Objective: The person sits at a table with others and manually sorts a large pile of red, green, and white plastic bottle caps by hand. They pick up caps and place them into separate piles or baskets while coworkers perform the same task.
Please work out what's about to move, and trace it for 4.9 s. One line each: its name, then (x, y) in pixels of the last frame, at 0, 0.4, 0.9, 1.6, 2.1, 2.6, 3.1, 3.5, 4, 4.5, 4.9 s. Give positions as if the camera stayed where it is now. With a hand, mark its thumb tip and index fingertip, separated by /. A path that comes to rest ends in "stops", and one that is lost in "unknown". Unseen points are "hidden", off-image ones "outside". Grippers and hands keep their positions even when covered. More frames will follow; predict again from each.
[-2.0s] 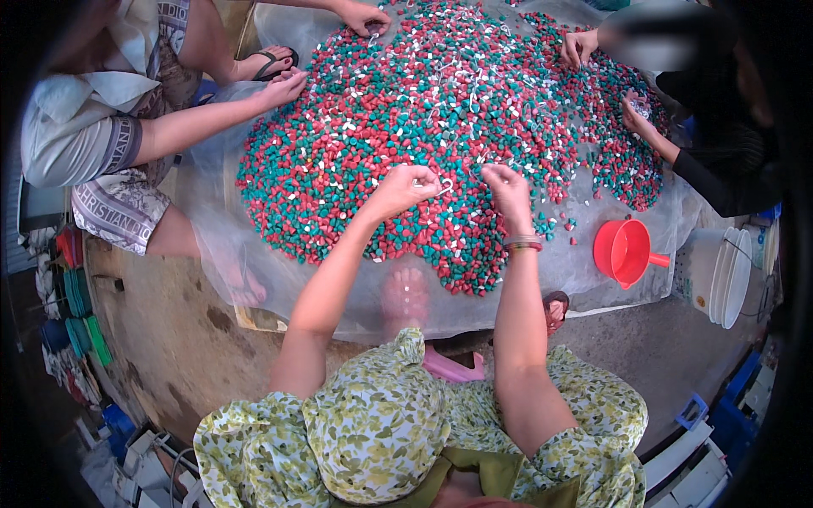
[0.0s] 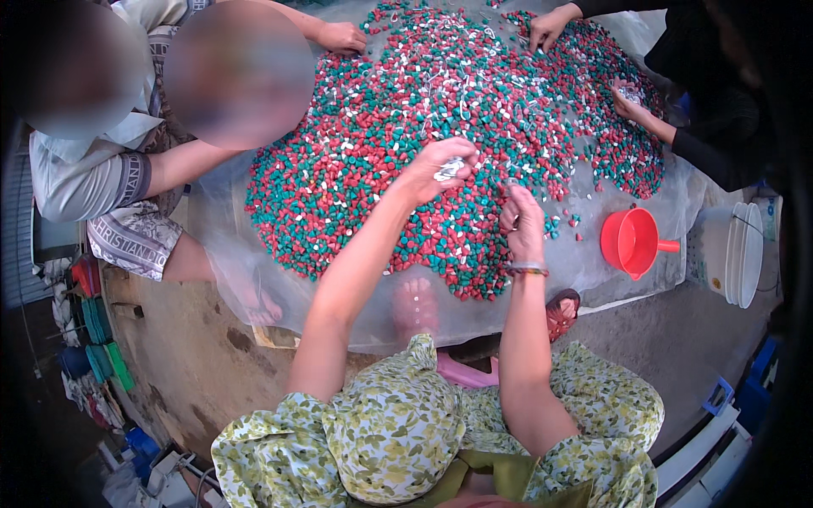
bunch of silver metal hooks: (448, 170) (547, 202) (502, 199) outside hidden hidden hidden hidden hidden hidden hidden
left hand: (463, 151)/(468, 153) (488, 163)/(482, 160) (513, 211)/(517, 189) (440, 163)/(439, 147) (490, 181)/(505, 173) (473, 207)/(484, 203) (443, 181)/(455, 171) (458, 185)/(463, 177) (464, 182)/(478, 165) (466, 183)/(469, 169) (463, 179)/(463, 174)
right hand: (516, 192)/(509, 190) (566, 193)/(559, 171) (507, 181)/(491, 170) (585, 3)/(550, 11) (625, 121)/(619, 114) (536, 141)/(555, 135) (483, 180)/(493, 165) (500, 188)/(487, 160) (620, 232)/(604, 185) (596, 226)/(583, 193) (522, 168)/(514, 158)

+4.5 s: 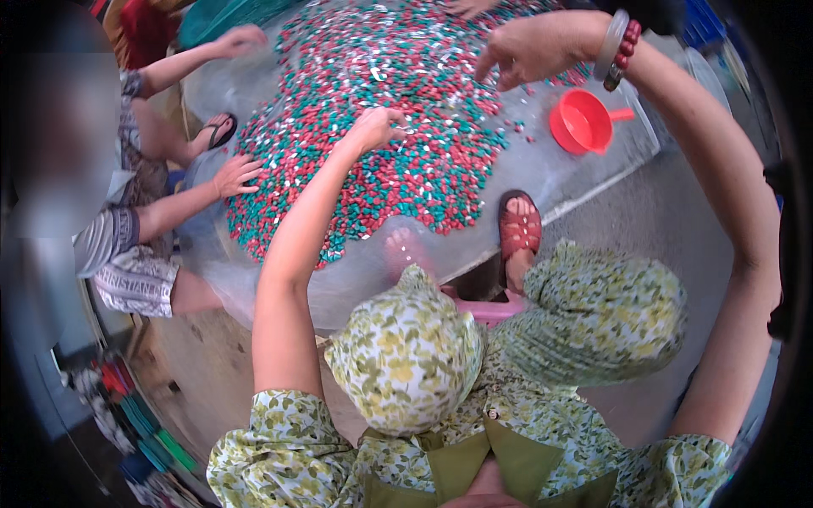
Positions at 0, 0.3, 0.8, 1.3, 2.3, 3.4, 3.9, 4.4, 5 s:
bunch of silver metal hooks: hidden (402, 132) (398, 130) (399, 140) hidden (432, 121) (429, 135) (425, 148) hidden
left hand: (406, 135)/(404, 124) (398, 131)/(398, 128) (393, 129)/(390, 134) (405, 149)/(399, 149) (396, 142)/(392, 142) (438, 144)/(436, 133) (372, 147)/(372, 135) (419, 147)/(414, 148) (422, 147)/(416, 140)
right hand: (504, 91)/(484, 76) (444, 98)/(434, 94) (463, 144)/(462, 141) (456, 150)/(448, 145) (448, 163)/(437, 159) (475, 101)/(466, 104) (451, 106)/(446, 104) (459, 144)/(457, 137) (460, 137)/(458, 125)

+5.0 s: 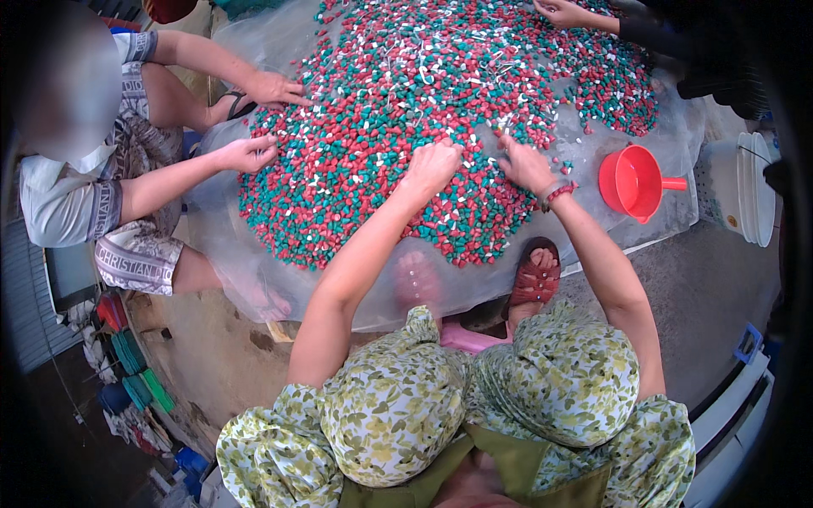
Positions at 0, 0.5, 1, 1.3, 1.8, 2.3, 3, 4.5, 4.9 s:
bunch of silver metal hooks: hidden hidden (457, 146) (465, 152) (460, 154) (455, 137) (452, 128) (436, 132) (420, 157)
small bunch of silver metal hooks: hidden hidden (495, 174) (489, 170) (486, 166) (480, 143) (485, 138) (499, 117) (501, 118)
left hand: (459, 162)/(454, 152) (456, 161)/(451, 153) (462, 149)/(461, 151) (475, 160)/(465, 161) (464, 149)/(461, 161) (452, 132)/(455, 136) (450, 127)/(454, 131) (437, 128)/(441, 132) (421, 132)/(426, 140)
right hand: (501, 160)/(502, 145) (501, 173)/(506, 165) (492, 163)/(474, 167) (477, 154)/(467, 154) (470, 151)/(467, 155) (468, 133)/(464, 129) (472, 126)/(459, 118) (479, 109)/(479, 104) (498, 100)/(489, 90)

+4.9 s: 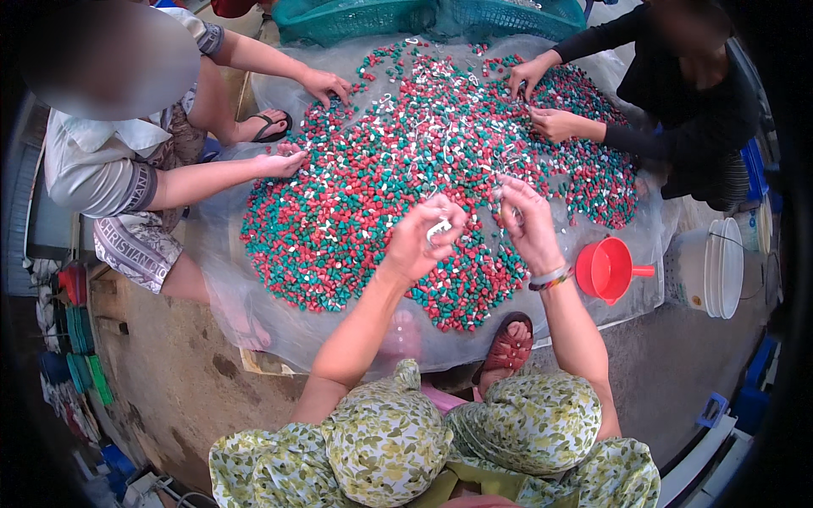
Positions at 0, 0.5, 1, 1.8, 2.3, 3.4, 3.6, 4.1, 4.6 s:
bunch of silver metal hooks: (438, 229) (431, 223) (420, 217) (402, 206) (445, 209) (434, 227) (480, 273) (501, 241) (508, 239)
small bunch of silver metal hooks: (506, 206) hidden hidden (517, 222) (472, 224) (486, 241) hidden hidden hidden
left hand: (444, 207)/(446, 215) (435, 197)/(445, 202) (435, 199)/(424, 192) (408, 186)/(415, 189) (448, 198)/(452, 190) (435, 204)/(444, 205) (492, 243)/(498, 239) (448, 180)/(455, 174) (452, 202)/(457, 207)
right hand: (507, 191)/(500, 180) (522, 194)/(525, 201) (495, 229)/(500, 219) (513, 202)/(510, 206) (463, 204)/(458, 207) (495, 217)/(478, 221) (493, 235)/(467, 237) (504, 220)/(485, 219) (507, 223)/(489, 209)

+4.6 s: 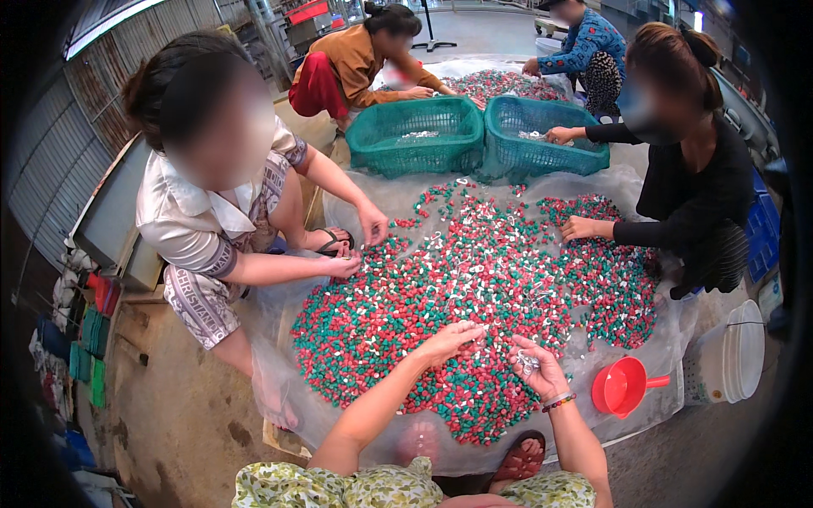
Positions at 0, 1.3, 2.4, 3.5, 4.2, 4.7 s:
bunch of silver metal hooks: (526, 363) (501, 364) (501, 375) (501, 359) (500, 375) (502, 373)
left hand: (481, 331)/(485, 336) (479, 343)/(480, 338) (471, 369)/(469, 364) (477, 364)/(469, 361) (477, 375)/(470, 359) (470, 377)/(469, 370)
right hand: (526, 349)/(512, 338) (497, 351)/(493, 347) (495, 363)/(492, 365) (490, 354)/(488, 352) (493, 354)/(489, 356) (503, 347)/(490, 351)

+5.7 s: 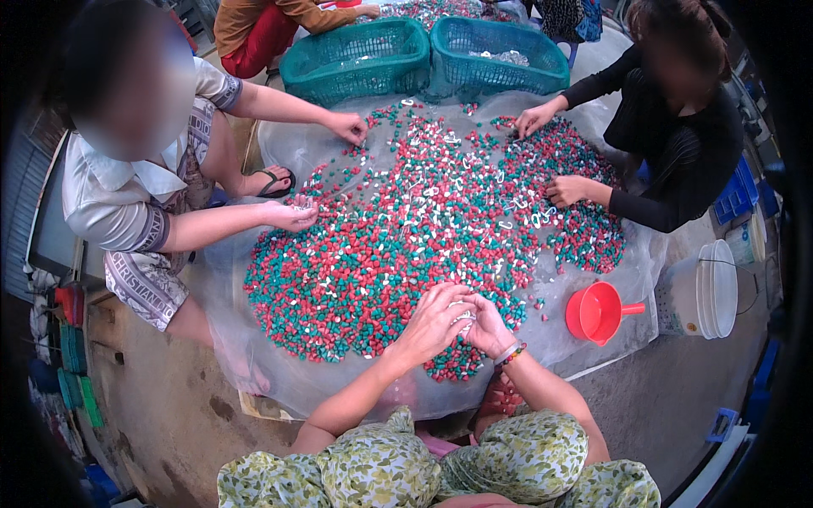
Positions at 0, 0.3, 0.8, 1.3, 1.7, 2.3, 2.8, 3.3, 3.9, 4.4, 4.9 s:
bunch of silver metal hooks: (467, 323) (481, 208) hidden hidden hidden hidden hidden hidden hidden hidden hidden
few silver metal hooks: hidden hidden hidden hidden hidden (451, 307) hidden hidden (465, 276) (474, 279) (484, 282)
left hand: (465, 317)/(471, 301) (406, 284)/(409, 273) (399, 277)/(400, 265) (467, 316)/(475, 309) (378, 286)/(383, 281) (432, 289)/(438, 285) (425, 296)/(423, 288) (427, 324)/(437, 307) (441, 313)/(438, 300) (440, 305)/(434, 294) (439, 303)/(438, 307)
right hand: (471, 295)/(456, 295) (487, 181)/(466, 189) (532, 123)/(515, 126) (470, 235)/(469, 205) (458, 271)/(467, 242) (462, 308)/(457, 305) (460, 309)/(447, 296) (467, 313)/(452, 302) (468, 273)/(460, 269) (454, 263)/(453, 254) (488, 273)/(467, 276)

